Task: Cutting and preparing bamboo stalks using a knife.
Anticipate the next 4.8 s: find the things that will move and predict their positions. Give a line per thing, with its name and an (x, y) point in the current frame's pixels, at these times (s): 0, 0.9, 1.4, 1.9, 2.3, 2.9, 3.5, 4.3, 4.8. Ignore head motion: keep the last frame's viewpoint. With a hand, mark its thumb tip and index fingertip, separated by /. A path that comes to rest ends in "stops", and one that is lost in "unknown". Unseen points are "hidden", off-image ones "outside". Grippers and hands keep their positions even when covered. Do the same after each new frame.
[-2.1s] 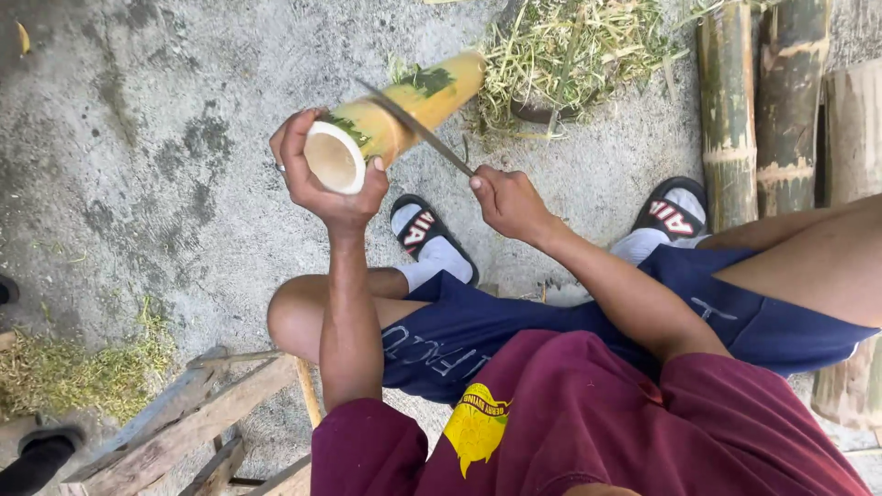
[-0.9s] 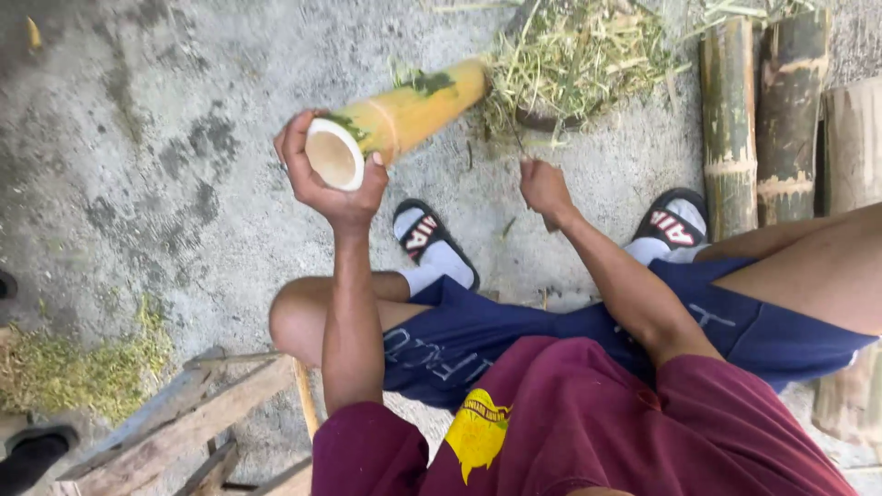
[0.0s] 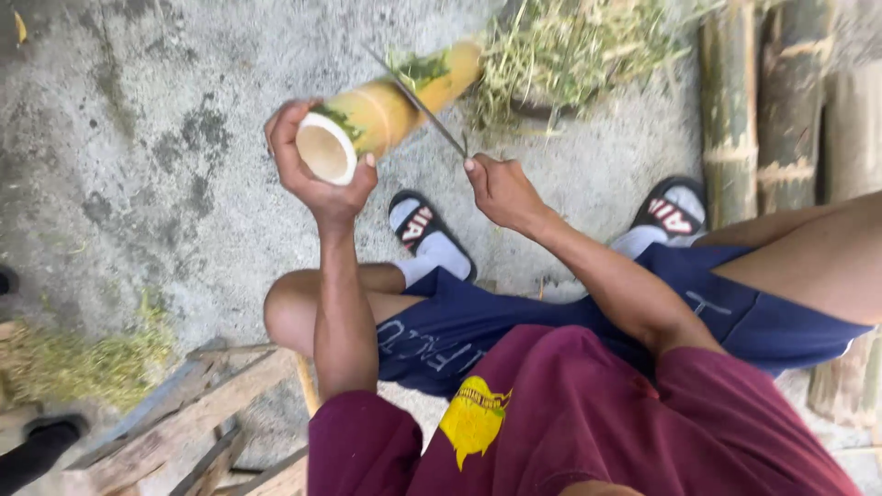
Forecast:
knife: (426, 113) (461, 113) (445, 128) (421, 142) (423, 143) (452, 100) (442, 105) (475, 99) (456, 101)
left hand: (376, 158)/(312, 113) (370, 156)/(305, 111) (378, 161)/(313, 113) (381, 168)/(309, 118) (377, 168)/(313, 119) (361, 153)/(287, 111) (365, 157)/(292, 113) (368, 146)/(294, 95) (394, 154)/(316, 117)
right hand: (468, 165)/(476, 182) (486, 149)/(491, 173) (483, 161)/(490, 177) (471, 174)/(479, 190) (474, 163)/(483, 180) (481, 147)/(488, 165) (481, 145)/(487, 163) (494, 155)/(496, 145) (476, 154)/(481, 153)

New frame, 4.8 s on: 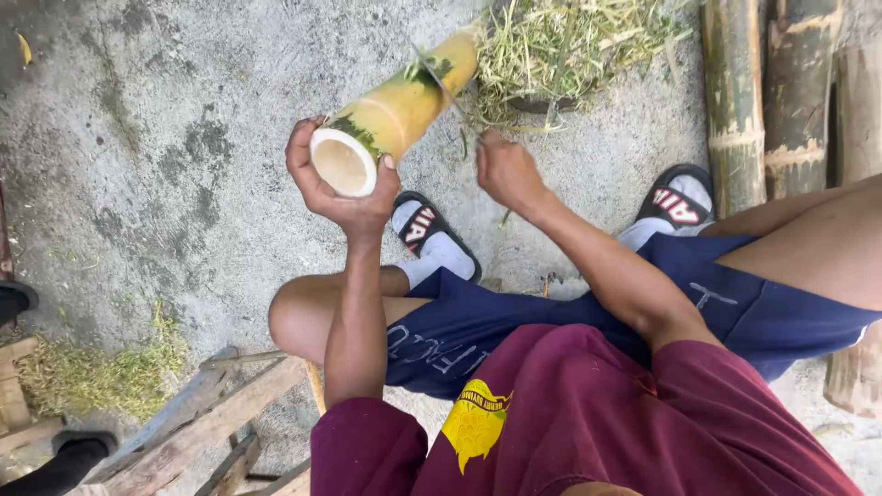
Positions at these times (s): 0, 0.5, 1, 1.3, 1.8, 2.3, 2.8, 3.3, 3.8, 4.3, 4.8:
knife: (453, 102) (453, 93) (417, 146) (415, 140) (457, 120) (424, 138) (447, 121) (459, 123) (422, 132) (488, 117) (445, 117)
left hand: (390, 158)/(311, 126) (387, 167)/(305, 131) (377, 162)/(298, 128) (369, 157)/(292, 126) (369, 155)/(288, 124) (368, 158)/(289, 127) (373, 161)/(290, 130) (366, 154)/(288, 123) (363, 151)/(283, 124) (363, 150)/(285, 121) (370, 162)/(295, 121)
right hand: (475, 155)/(481, 153) (479, 153)/(485, 152) (473, 184)/(478, 176) (471, 179)/(478, 173) (484, 166)/(492, 165) (483, 172)/(490, 168) (478, 171)/(483, 167) (485, 170)/(490, 170) (478, 174)/(485, 169) (504, 160)/(508, 161) (482, 173)/(490, 169)

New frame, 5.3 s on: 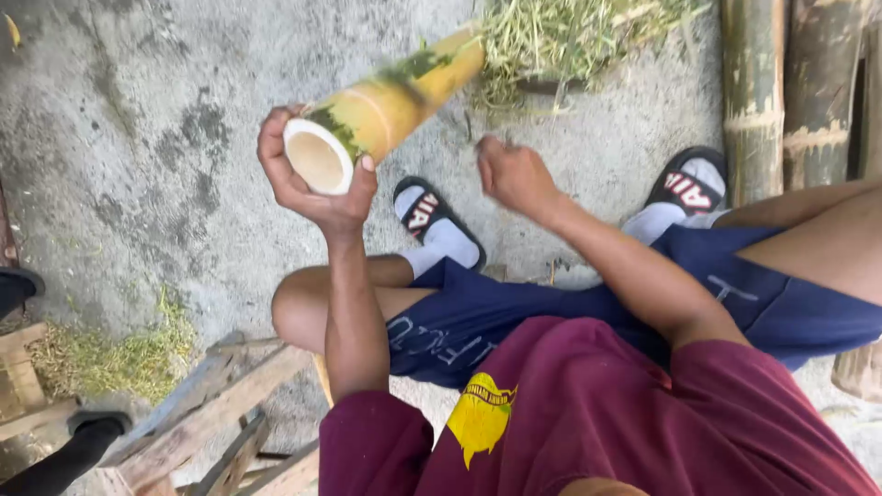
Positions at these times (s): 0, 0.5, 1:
short yellow-green bamboo tube: (383, 107) (382, 126) (386, 111)
knife: (441, 113) (480, 102) (436, 119)

